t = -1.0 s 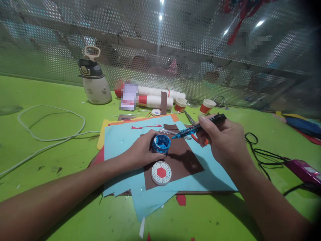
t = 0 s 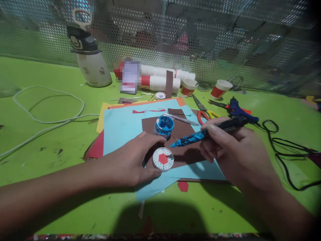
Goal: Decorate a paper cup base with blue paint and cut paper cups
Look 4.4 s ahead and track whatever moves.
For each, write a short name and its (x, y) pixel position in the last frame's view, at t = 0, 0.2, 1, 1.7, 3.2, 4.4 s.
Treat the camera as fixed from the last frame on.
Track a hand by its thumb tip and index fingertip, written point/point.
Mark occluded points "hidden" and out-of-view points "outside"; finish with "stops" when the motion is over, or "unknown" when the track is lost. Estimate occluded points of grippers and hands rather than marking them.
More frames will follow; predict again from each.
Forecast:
black marker smeared with blue paint: (210, 132) (197, 139) (190, 141) (188, 143) (193, 141) (190, 144)
right hand: (208, 126)/(205, 130) (194, 133)/(190, 139) (181, 137)/(182, 145) (181, 140)/(180, 148) (187, 137)/(185, 143) (182, 142)/(182, 146)

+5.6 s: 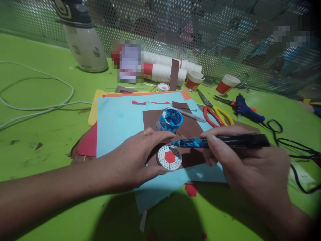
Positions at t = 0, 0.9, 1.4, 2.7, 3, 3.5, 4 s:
black marker smeared with blue paint: (218, 142) (208, 145) (207, 143) (206, 145) (205, 146) (208, 144) (207, 146)
right hand: (207, 139)/(203, 142) (197, 142)/(195, 146) (195, 139)/(197, 148) (195, 142)/(195, 149) (194, 143)/(193, 147) (197, 141)/(196, 144) (195, 142)/(195, 150)

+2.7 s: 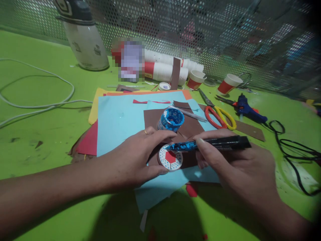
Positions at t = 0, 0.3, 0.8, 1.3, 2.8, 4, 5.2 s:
black marker smeared with blue paint: (208, 145) (208, 146) (211, 144) (209, 146) (216, 145) hidden (261, 117)
left hand: (167, 166)/(179, 140) (167, 166)/(179, 139) (167, 166)/(178, 138) (167, 165)/(178, 138) (166, 165)/(176, 139) (167, 166)/(177, 138) (165, 170)/(175, 135)

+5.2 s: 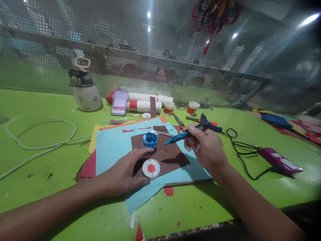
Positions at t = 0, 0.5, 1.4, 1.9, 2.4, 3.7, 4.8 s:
small jar of blue paint: (150, 141) (150, 141) (150, 141) (150, 141) (150, 141) (150, 141) (175, 109)
black marker smeared with blue paint: (186, 134) (170, 130) (158, 133) (158, 133) (158, 133) (158, 133) (181, 104)
dotted paper cup base with red hexagon: (151, 168) (151, 169) (151, 169) (148, 163) (144, 163) (122, 125) (126, 139)
scissors with red and yellow handles: (182, 126) (182, 126) (182, 126) (182, 126) (182, 126) (189, 128) (187, 131)
left hand: (148, 179)/(154, 152) (149, 181)/(154, 156) (152, 179)/(156, 152) (150, 173)/(151, 146) (146, 170)/(148, 151) (124, 127)/(125, 114) (125, 135)/(126, 123)
right hand: (186, 125)/(183, 130) (169, 123)/(167, 123) (170, 136)/(170, 139) (167, 141)/(170, 150) (207, 119)/(205, 120) (186, 126)/(186, 123) (173, 108)/(173, 105)

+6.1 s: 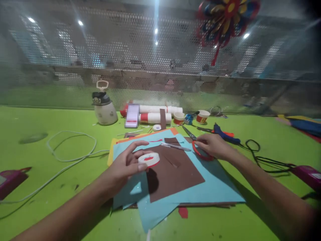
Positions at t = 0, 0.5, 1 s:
right hand: (193, 142)/(193, 139) (189, 153)/(188, 147) (193, 152)/(193, 147)

